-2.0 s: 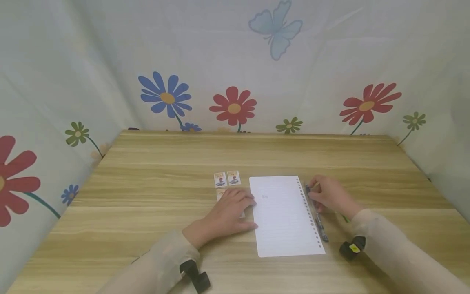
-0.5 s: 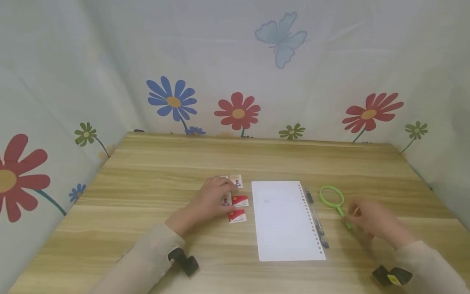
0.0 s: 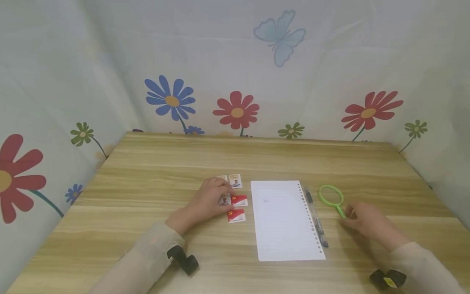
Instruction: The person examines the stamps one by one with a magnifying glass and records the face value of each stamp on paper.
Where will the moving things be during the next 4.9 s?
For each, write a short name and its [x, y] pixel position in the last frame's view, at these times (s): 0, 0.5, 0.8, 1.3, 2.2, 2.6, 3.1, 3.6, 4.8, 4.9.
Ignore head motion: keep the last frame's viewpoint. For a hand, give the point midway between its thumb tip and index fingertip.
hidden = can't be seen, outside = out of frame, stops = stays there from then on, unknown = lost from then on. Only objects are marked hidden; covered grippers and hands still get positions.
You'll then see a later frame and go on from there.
green magnifying glass: [336, 204] [336, 204] [340, 198] [328, 179] [280, 174] [262, 187] [251, 200] [251, 203] [262, 190] [265, 188]
right hand: [336, 218] [339, 217] [342, 212] [331, 194] [289, 184] [272, 193] [263, 202] [260, 204] [272, 195] [274, 194]

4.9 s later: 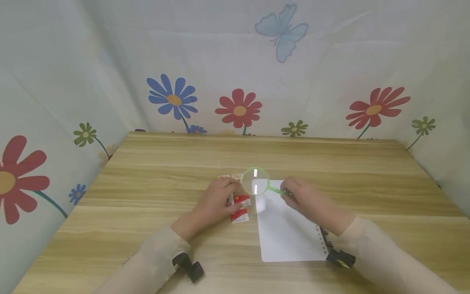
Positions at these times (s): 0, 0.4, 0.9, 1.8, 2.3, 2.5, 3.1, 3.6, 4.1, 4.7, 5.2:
green magnifying glass: [267, 187] [282, 183] [301, 184] [333, 198] [335, 202] stops
left hand: [239, 197] [245, 201] [252, 207] [257, 215] stops
right hand: [277, 193] [289, 194] [305, 197] [333, 213] [335, 216] [335, 217] [335, 215] [330, 206] [317, 202] [305, 204] [304, 204]

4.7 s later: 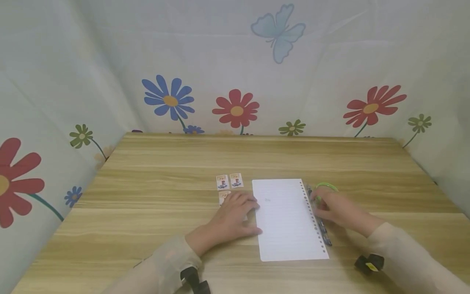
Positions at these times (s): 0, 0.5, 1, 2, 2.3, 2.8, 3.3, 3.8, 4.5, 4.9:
black and clear pen: [319, 217] [321, 217] [322, 204] [318, 187] [314, 187] [319, 180] [322, 171] [330, 173] [323, 180] [315, 180]
right hand: [305, 204] [304, 204] [306, 199] [311, 188] [309, 187] [310, 184] [306, 180] [305, 180] [292, 184] [284, 184]

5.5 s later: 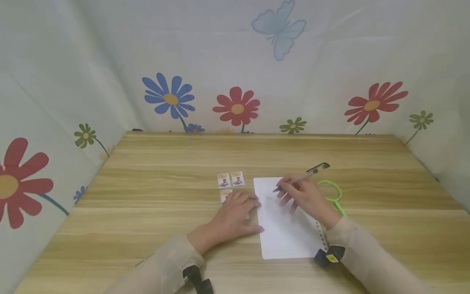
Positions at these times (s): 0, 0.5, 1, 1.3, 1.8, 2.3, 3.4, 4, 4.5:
black and clear pen: [301, 177] [307, 180] [309, 184] [315, 180] [310, 181] [308, 185] stops
right hand: [273, 185] [275, 188] [276, 191] [279, 186] [274, 188] [274, 189] [278, 191] stops

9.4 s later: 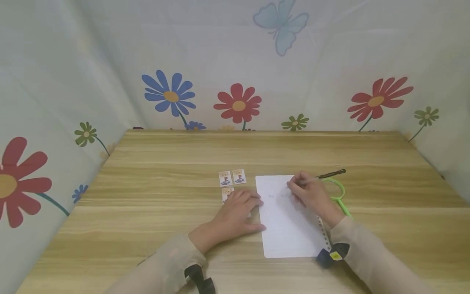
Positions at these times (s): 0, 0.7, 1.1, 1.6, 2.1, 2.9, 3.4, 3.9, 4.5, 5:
black and clear pen: [316, 178] [328, 182] [304, 192] [301, 195] [307, 192] [329, 206] [329, 217] stops
right hand: [284, 184] [291, 178] [297, 182] [302, 181] [307, 172] [314, 178] [310, 192] [309, 195] [311, 196] [321, 191]

